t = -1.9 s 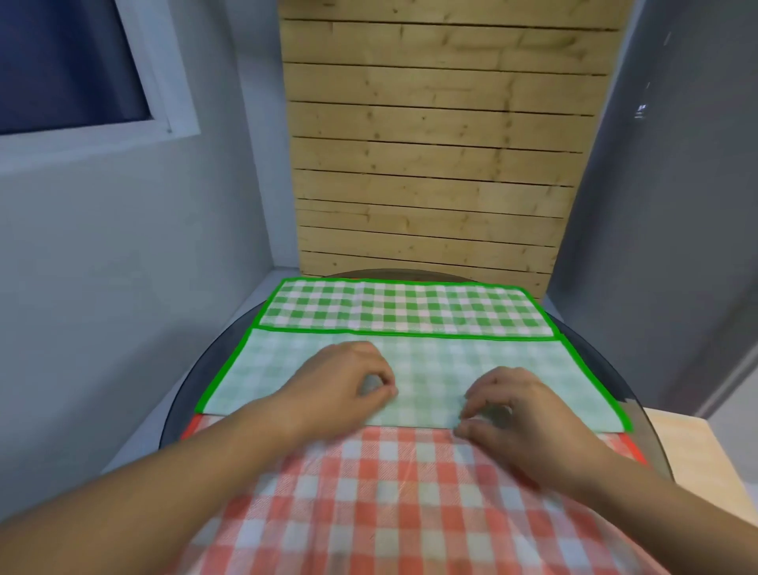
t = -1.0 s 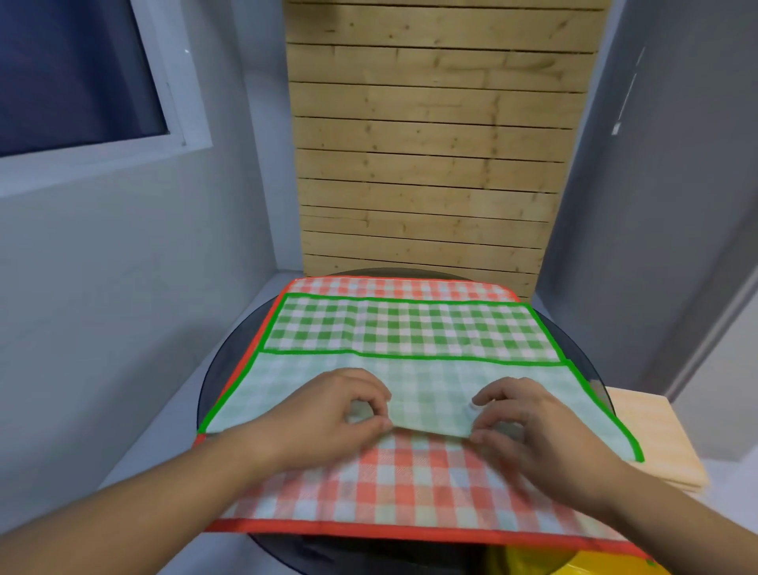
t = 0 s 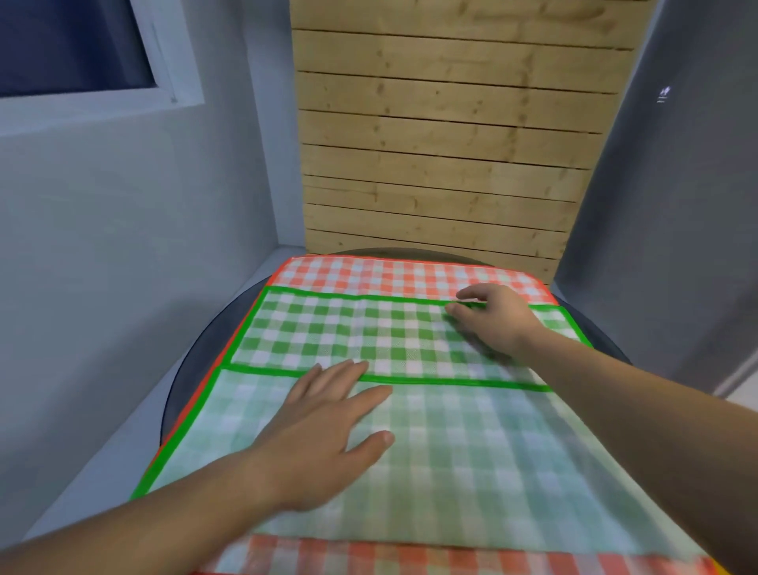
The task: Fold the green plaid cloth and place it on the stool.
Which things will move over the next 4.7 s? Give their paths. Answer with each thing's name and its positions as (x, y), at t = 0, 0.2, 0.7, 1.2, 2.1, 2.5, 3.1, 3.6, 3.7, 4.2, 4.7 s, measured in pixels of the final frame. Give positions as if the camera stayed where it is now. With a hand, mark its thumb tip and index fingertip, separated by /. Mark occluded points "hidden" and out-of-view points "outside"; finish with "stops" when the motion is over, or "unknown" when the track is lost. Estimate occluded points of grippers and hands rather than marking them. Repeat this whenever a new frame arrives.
green plaid cloth: (405, 389) (400, 389) (400, 389) (436, 408) (434, 459) (438, 468) (431, 461) (433, 461) (430, 462) (415, 462) (431, 458)
left hand: (393, 426)/(395, 373) (393, 425)/(396, 370) (391, 425)/(394, 373) (418, 438)/(422, 385) (421, 554)/(428, 445) (421, 550)/(428, 443) (426, 554)/(429, 446) (427, 437)/(421, 377) (415, 427)/(392, 367) (330, 384)/(313, 336) (404, 431)/(406, 376)
right hand: (448, 303)/(456, 297) (437, 305)/(451, 293) (445, 285)/(450, 291) (484, 317)/(483, 327) (488, 542)/(493, 548) (484, 559)/(490, 557) (449, 447)/(444, 379) (438, 447)/(438, 385) (438, 447)/(438, 385) (435, 448)/(435, 385) (517, 428)/(529, 377)

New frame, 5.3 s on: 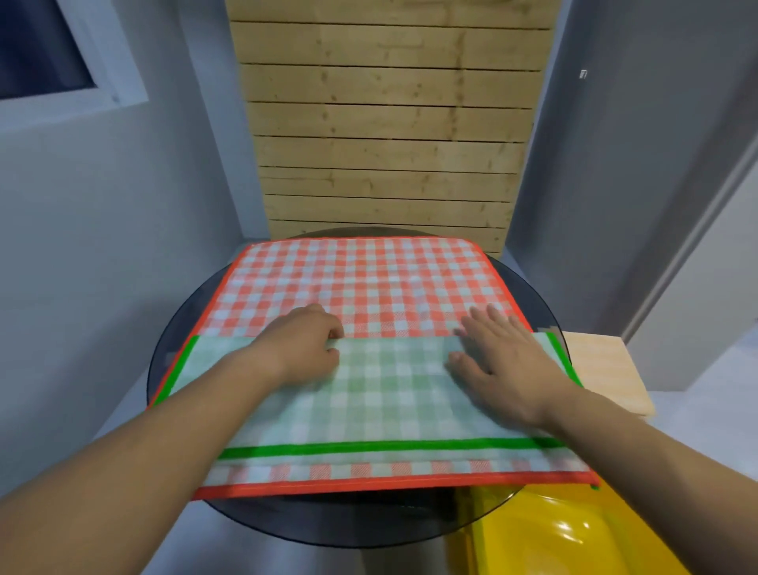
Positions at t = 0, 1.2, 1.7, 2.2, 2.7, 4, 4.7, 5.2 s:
green plaid cloth: (385, 391) (378, 350) (371, 364) (372, 371) (369, 369) (376, 317) stops
left hand: (335, 348)/(341, 346) (384, 386)/(375, 341) (368, 529)/(385, 417) (376, 549)/(394, 431) outside/(377, 424) (352, 349)/(335, 321) (358, 384)/(342, 343) (379, 377)/(357, 333)
right hand: (452, 349)/(461, 308) (400, 416)/(392, 368) (414, 537)/(419, 480) (421, 562)/(424, 511) (425, 505)/(422, 491) (426, 353)/(417, 337) (435, 360)/(424, 349) (391, 374)/(417, 352)

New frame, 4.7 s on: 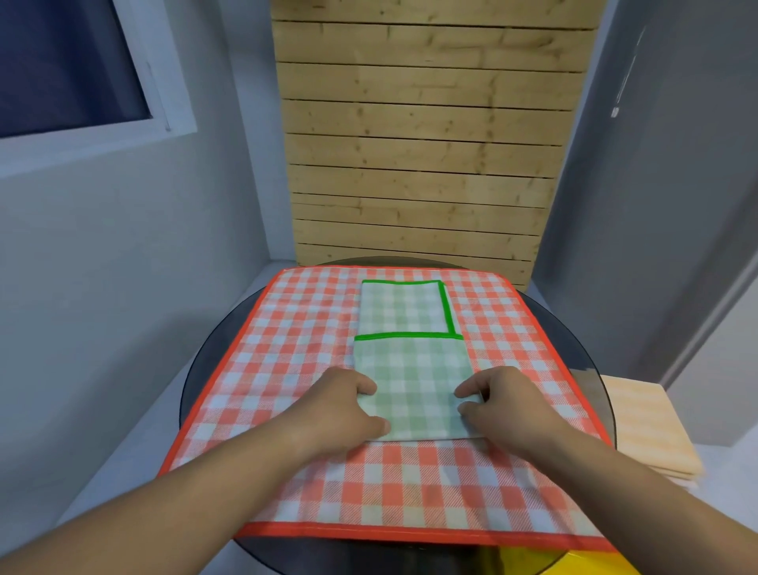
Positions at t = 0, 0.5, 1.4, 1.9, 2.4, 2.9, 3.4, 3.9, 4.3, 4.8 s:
green plaid cloth: (409, 356) (413, 355) (417, 356) (416, 356) (414, 355) (415, 354) (440, 359) (431, 353) (430, 360) (432, 365)
left hand: (389, 421)/(373, 377) (413, 417)/(388, 367) (379, 423)/(383, 372) (395, 439)/(396, 378) (398, 455)/(398, 375) (397, 430)/(392, 361) (373, 380)/(387, 375) (381, 367)/(384, 355) (398, 376)/(386, 348) (423, 393)/(398, 356)
right hand: (469, 401)/(457, 388) (424, 414)/(450, 391) (474, 419)/(465, 392) (448, 437)/(442, 405) (456, 419)/(439, 408) (483, 369)/(460, 371) (494, 312)/(487, 309) (467, 374)/(488, 332) (458, 377)/(466, 356) (439, 394)/(469, 370)

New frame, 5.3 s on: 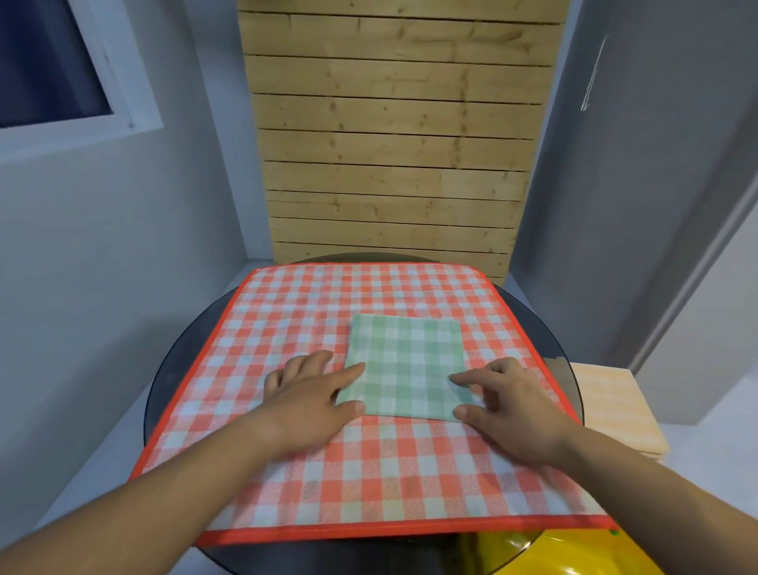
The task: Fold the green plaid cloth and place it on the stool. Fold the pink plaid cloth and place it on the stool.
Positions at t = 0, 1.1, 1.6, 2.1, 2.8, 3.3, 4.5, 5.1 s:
green plaid cloth: (406, 364) (414, 369) (477, 370) (668, 383) (642, 396) (602, 392) (618, 401) (618, 401)
left hand: (364, 397)/(366, 357) (376, 359)/(362, 338) (430, 363)/(422, 334) (651, 402)/(630, 350) (645, 404)/(592, 364) (594, 395)/(564, 364) (668, 421)/(618, 389) (440, 430)/(436, 416)
right hand: (452, 404)/(449, 375) (457, 358)/(456, 340) (531, 372)/(531, 353) (737, 387)/(726, 359) (690, 395)/(682, 380) (639, 394)/(636, 379) (702, 388)/(681, 376) (539, 389)/(521, 381)

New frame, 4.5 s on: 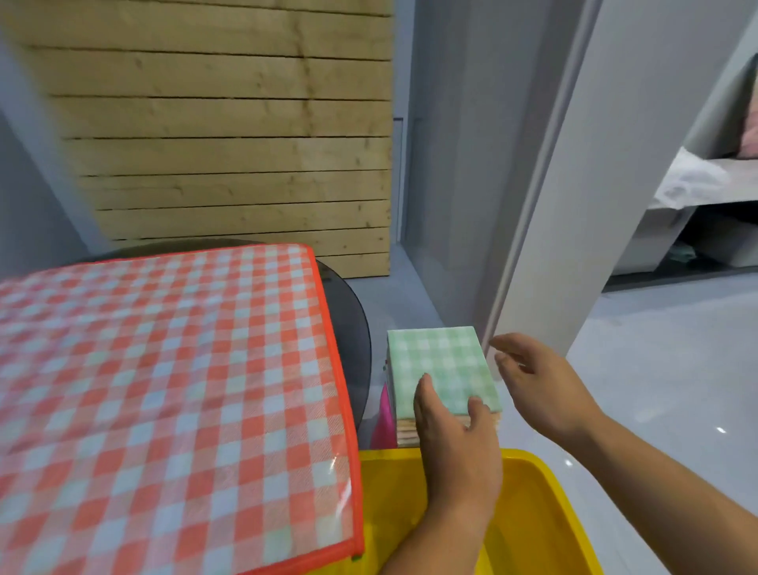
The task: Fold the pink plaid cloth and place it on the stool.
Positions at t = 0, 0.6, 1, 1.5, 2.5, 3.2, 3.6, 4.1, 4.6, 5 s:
pink plaid cloth: (172, 379) (172, 379) (172, 379) (172, 379) (210, 358) (202, 360) (201, 360) (200, 337) (228, 318) (243, 332)
left hand: (470, 392)/(428, 363) (45, 509)/(98, 471) outside outside outside outside outside outside (0, 296)/outside (89, 306)/(62, 324)
right hand: (500, 349)/(487, 338) (197, 414)/(194, 403) outside outside outside outside outside (131, 436)/(132, 440) (172, 267)/(184, 279) (214, 293)/(222, 301)

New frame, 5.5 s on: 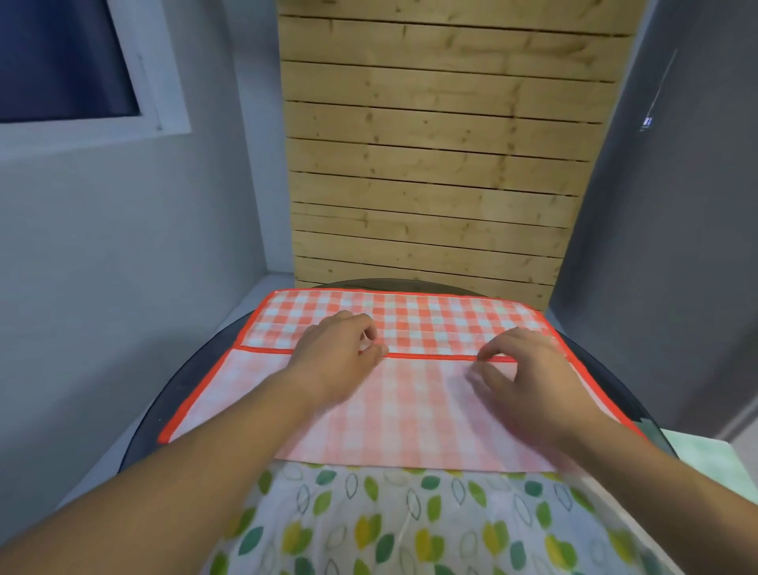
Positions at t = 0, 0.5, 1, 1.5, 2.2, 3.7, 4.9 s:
pink plaid cloth: (409, 365) (407, 370) (428, 431) (434, 469) (427, 464) (414, 450) (451, 559)
left hand: (386, 341)/(377, 345) (376, 461)/(380, 448) (388, 539)/(387, 532) (383, 506)/(396, 441) (385, 495)/(399, 432) (381, 493)/(392, 427) outside/(478, 553)
right hand: (474, 361)/(477, 364) (474, 471)/(471, 472) (536, 560)/(530, 560) (488, 545)/(471, 462) (469, 413)/(466, 396) (436, 325)/(448, 330) outside

